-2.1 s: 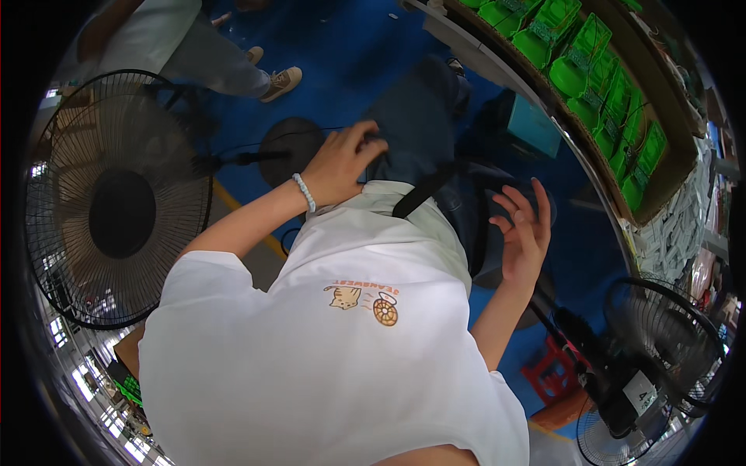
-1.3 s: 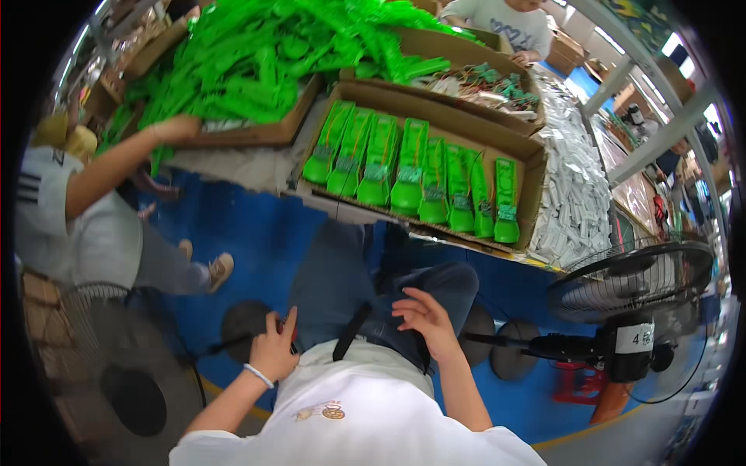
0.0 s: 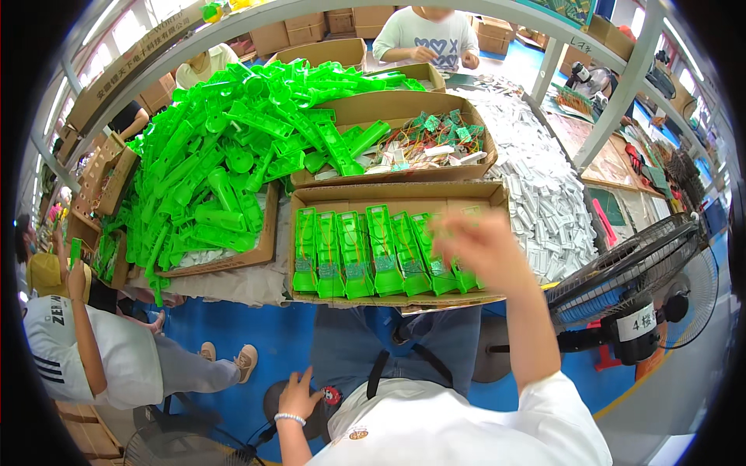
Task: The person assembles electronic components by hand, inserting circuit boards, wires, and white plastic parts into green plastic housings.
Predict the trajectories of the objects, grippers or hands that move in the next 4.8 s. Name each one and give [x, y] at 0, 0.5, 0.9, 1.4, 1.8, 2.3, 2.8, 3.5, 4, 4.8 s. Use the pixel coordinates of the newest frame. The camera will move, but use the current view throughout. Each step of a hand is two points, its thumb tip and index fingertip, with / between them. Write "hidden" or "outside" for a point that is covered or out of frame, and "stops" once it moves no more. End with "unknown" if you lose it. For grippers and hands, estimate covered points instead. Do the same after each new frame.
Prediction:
green circuit board with wires: hidden hidden [504, 68] [505, 43] [466, 98] [431, 214] [428, 284] [416, 290] [420, 273] [427, 246]
left hand: [324, 396]/[311, 368] [317, 359]/[308, 337] [335, 315]/[338, 288] [365, 327]/[373, 306] [376, 317]/[389, 296] [396, 245]/[406, 221] [412, 285]/[420, 265] [402, 280]/[407, 274] [408, 273]/[407, 266] [413, 252]/[418, 247]
right hand: [446, 237]/[436, 229] [479, 103]/[482, 107] [509, 66]/[503, 67] [520, 50]/[509, 40] [486, 107]/[479, 94] [454, 231]/[447, 217] [444, 286]/[436, 273] [429, 295]/[426, 284] [434, 280]/[430, 266] [432, 258]/[430, 240]

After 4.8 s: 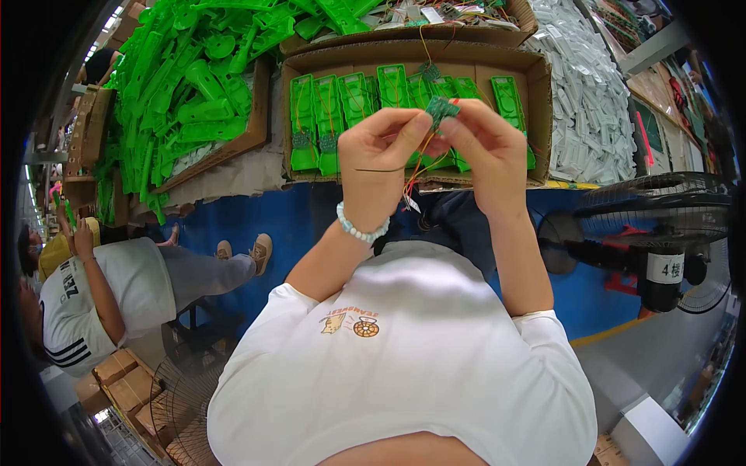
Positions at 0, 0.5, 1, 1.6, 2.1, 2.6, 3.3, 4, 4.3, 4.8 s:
green circuit board with wires: [439, 112] [465, 69] [482, 89] [552, 148] [514, 115] [437, 77] [418, 107] [404, 108] [416, 112] [388, 56]
green plastic housing: hidden hidden hidden hidden outside [401, 39] [420, 58] [407, 60] [422, 61] [375, 9]
left hand: [422, 118]/[428, 113] [431, 175]/[419, 127] [404, 106]/[391, 59] outside outside [379, 40]/[406, 21] [397, 90]/[386, 37] [379, 98]/[377, 46] [390, 101]/[387, 47] [352, 44]/[366, 0]
right hand: [447, 127]/[443, 104] [475, 81]/[471, 59] [485, 99]/[481, 77] [552, 153]/[552, 136] [524, 121]/[527, 101] [467, 83]/[461, 70] [443, 100]/[444, 89] [431, 98]/[432, 72] [441, 107]/[436, 77] [456, 134]/[451, 107]

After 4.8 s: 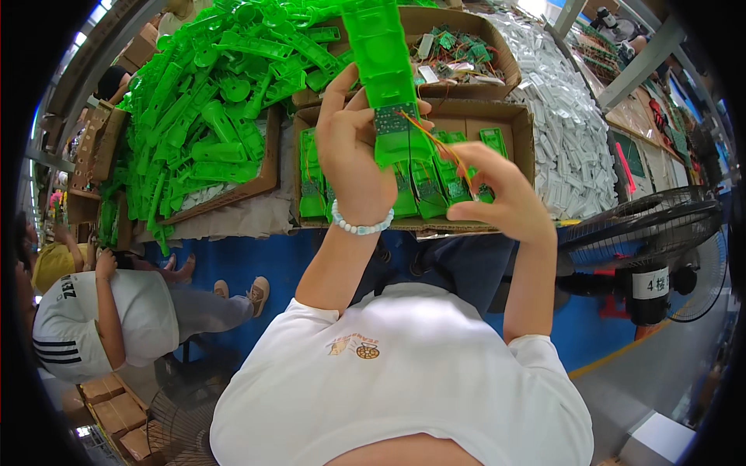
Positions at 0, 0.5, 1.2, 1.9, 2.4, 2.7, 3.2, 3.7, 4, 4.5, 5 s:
green circuit board with wires: [394, 119] [337, 115] [323, 155] [421, 134] [530, 37] [538, 20] hidden hidden hidden hidden hidden
green plastic housing: [385, 76] [320, 89] [305, 132] [398, 133] [514, 48] [527, 25] [537, 17] [509, 11] [518, 5] outside [479, 18]
left hand: [366, 108]/[376, 65] [305, 91]/[324, 63] [295, 130]/[308, 106] [377, 140]/[387, 124] [355, 178]/[359, 140] [308, 238]/[298, 223] [309, 270]/[303, 264] [332, 328]/[332, 328] [330, 326]/[329, 327] [334, 330]/[332, 332] [328, 335]/[331, 333]
right hand: [450, 186]/[446, 162] [459, 166]/[449, 150] [482, 152]/[468, 142] [521, 59]/[513, 45] outside outside outside outside outside outside outside

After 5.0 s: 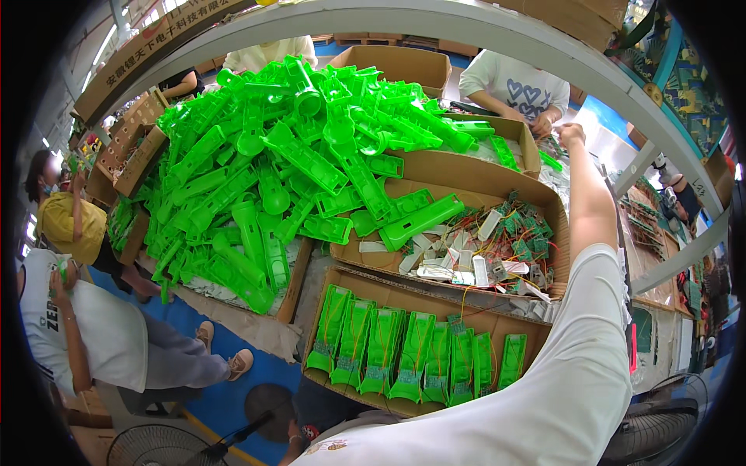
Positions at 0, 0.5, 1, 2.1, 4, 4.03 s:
green plastic housing: [550, 161] [554, 160] [557, 159] [547, 144] hidden hidden
green plastic housing: [422, 221] [422, 221] [422, 221] [410, 220] [313, 388] [313, 391]
left hand: [299, 418]/[302, 417] [301, 414]/[302, 413] [297, 412]/[302, 411] [298, 399]/[296, 396] [327, 400]/[346, 378] [329, 402]/[349, 379]
right hand: [565, 123]/[565, 125] [568, 138]/[564, 138] [572, 142]/[571, 133] [447, 216]/[430, 196] [564, 201]/[568, 182] [572, 197]/[576, 178]

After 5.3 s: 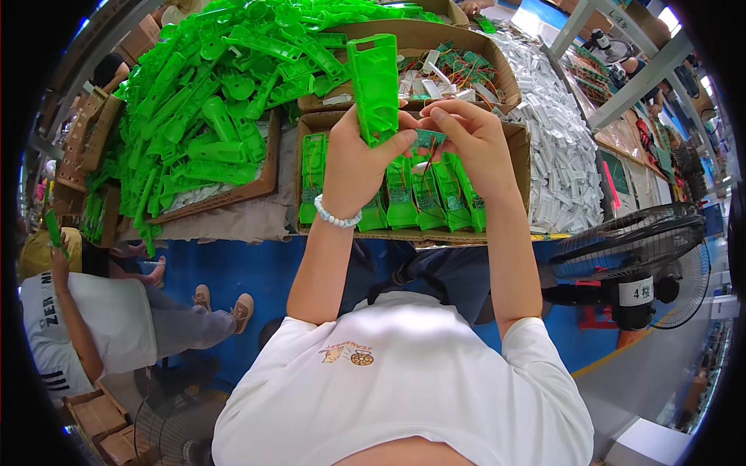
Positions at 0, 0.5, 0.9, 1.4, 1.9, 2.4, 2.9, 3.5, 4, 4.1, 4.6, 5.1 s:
green plastic housing: [375, 90] [367, 96] [361, 100] [404, 125] [407, 117] [408, 125] [420, 130] [435, 131] [439, 114] [424, 94] [421, 172] [434, 203]
green circuit board with wires: [429, 139] [430, 142] [431, 141] [410, 159] [411, 165] [409, 171] [418, 176] [432, 181] [433, 160] [421, 141] [421, 214] [420, 249]
left hand: [413, 135]/[401, 108] [421, 146]/[401, 115] [419, 146]/[399, 113] [379, 106]/[407, 105] [388, 145]/[374, 93] [387, 168]/[376, 110] [394, 168]/[390, 114] [407, 173]/[401, 117] [403, 145]/[408, 91] [400, 132]/[402, 78] [406, 169]/[417, 144] [413, 206]/[433, 177]
right hand: [437, 111]/[425, 110] [444, 136]/[437, 129] [447, 141]/[443, 132] [435, 156]/[430, 146] [435, 160]/[441, 141] [430, 166]/[441, 153] [445, 166]/[451, 145] [455, 179]/[451, 137] [461, 173]/[457, 126] [456, 204]/[448, 160] [490, 160]/[500, 144] [472, 163]/[473, 133]

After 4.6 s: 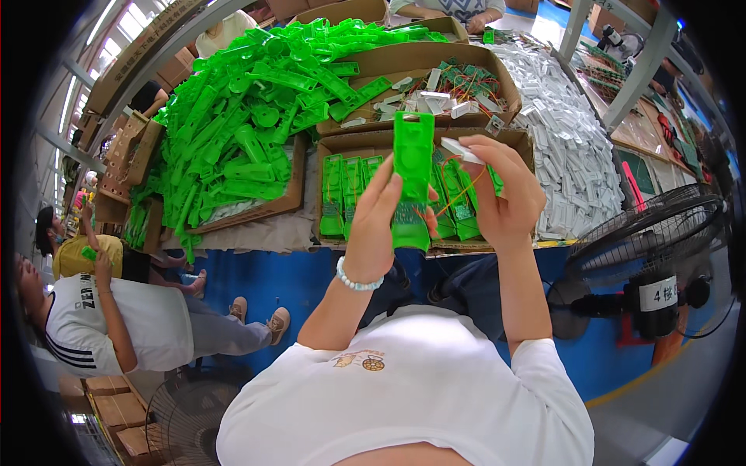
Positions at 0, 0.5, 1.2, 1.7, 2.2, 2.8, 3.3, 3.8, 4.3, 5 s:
green plastic housing: [411, 178] [420, 204] [439, 200] [418, 173] [358, 176] [283, 207] [232, 281] [231, 286] [220, 264] [300, 202]
green circuit board with wires: [409, 214] [409, 246] [421, 246] [415, 215] [367, 206] [295, 236] [240, 286] [242, 293] [232, 270] [317, 222]
small white oval plastic part: hidden hidden hidden hidden hidden hidden hidden hidden [230, 194] [320, 229]
left hand: [395, 176]/[410, 154] [399, 207]/[423, 182] [410, 205]/[416, 190] [392, 171]/[417, 162] [332, 175]/[363, 167] [264, 216]/[286, 201] [221, 287]/[228, 272] [220, 294]/[231, 277] [207, 269]/[221, 248] [291, 206]/[297, 181]
right hand: [470, 160]/[471, 143] [454, 166]/[446, 137] [455, 194]/[439, 173] [443, 164]/[436, 136] [377, 215]/[381, 197] [304, 243]/[305, 229] [245, 220]/[241, 214] [253, 199]/[253, 200] [225, 194]/[222, 186] [330, 219]/[322, 206]

